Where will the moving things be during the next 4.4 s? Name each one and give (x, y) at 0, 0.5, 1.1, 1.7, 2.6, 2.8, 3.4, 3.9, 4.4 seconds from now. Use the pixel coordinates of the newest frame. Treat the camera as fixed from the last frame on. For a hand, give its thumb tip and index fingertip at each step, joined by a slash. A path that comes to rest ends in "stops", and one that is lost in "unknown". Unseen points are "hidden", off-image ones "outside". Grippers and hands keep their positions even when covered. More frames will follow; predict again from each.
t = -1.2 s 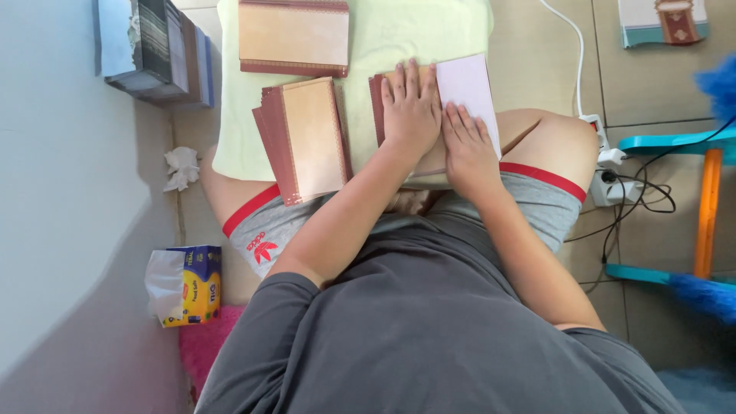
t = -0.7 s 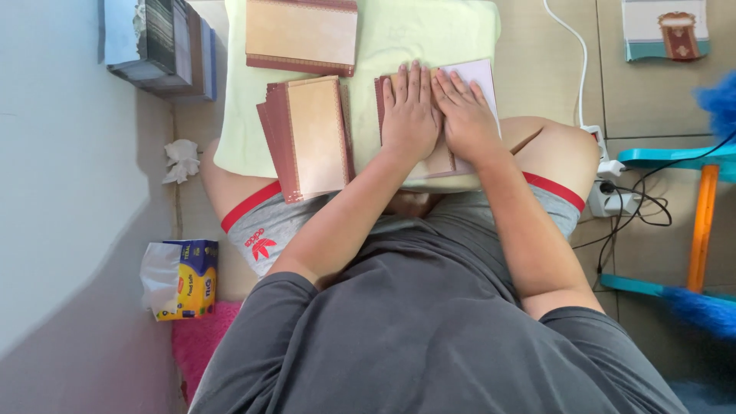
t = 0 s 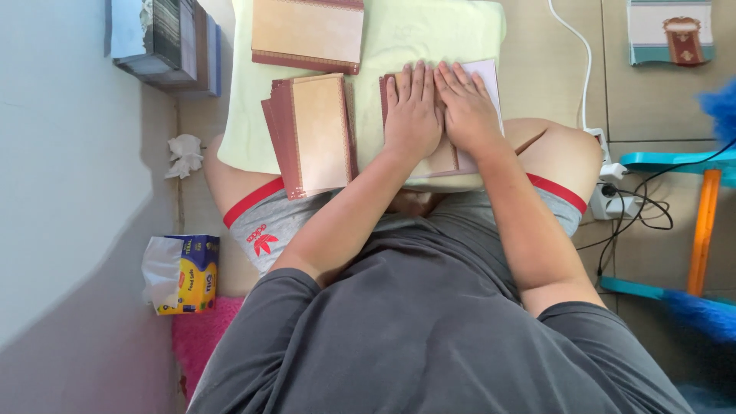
tan and maroon folding card with pale lilac inside: (427, 122) (421, 121) (424, 122) (404, 136) (312, 127) stops
tan and maroon folding card with pale lilac inside: (483, 87) (483, 87) (483, 87) (483, 87) (451, 118) (451, 118) (443, 122) (438, 125) (426, 125)
left hand: (439, 100)/(430, 67) (440, 100)/(429, 65) (449, 109)/(446, 74) (416, 186)/(430, 159) (448, 141)/(454, 113) (452, 144)/(456, 114) (458, 124)/(455, 116) (445, 117)/(450, 120) (433, 120)/(430, 81)
right hand: (448, 99)/(434, 71) (452, 132)/(446, 101) (461, 164)/(458, 131) (539, 110)/(485, 98) (496, 134)/(510, 113) (489, 138)/(508, 114) (448, 154)/(455, 119) (459, 159)/(493, 113) (450, 157)/(444, 129)

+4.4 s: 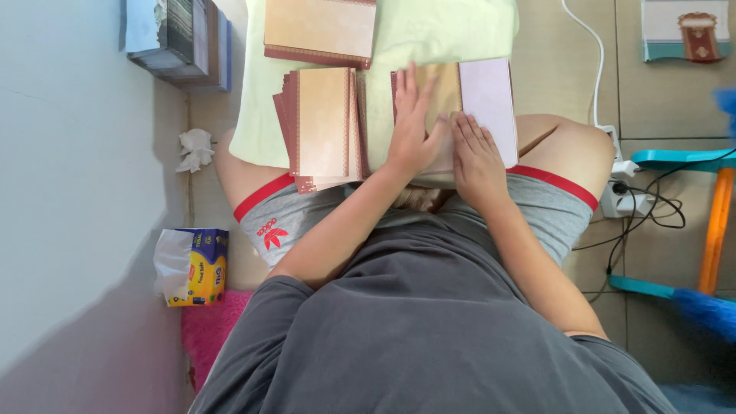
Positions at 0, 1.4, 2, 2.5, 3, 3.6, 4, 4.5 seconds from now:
left hand: (442, 113)/(440, 73) (447, 108)/(442, 75) (444, 109)/(441, 75) (452, 100)/(451, 63) (451, 102)/(450, 63) (448, 101)/(442, 63) stops
right hand: (459, 151)/(453, 123) (462, 120)/(452, 88) (462, 95)/(458, 64) (464, 133)/(460, 100) (469, 150)/(457, 118) (466, 139)/(461, 107) (457, 93)/(455, 60) (469, 149)/(457, 121)

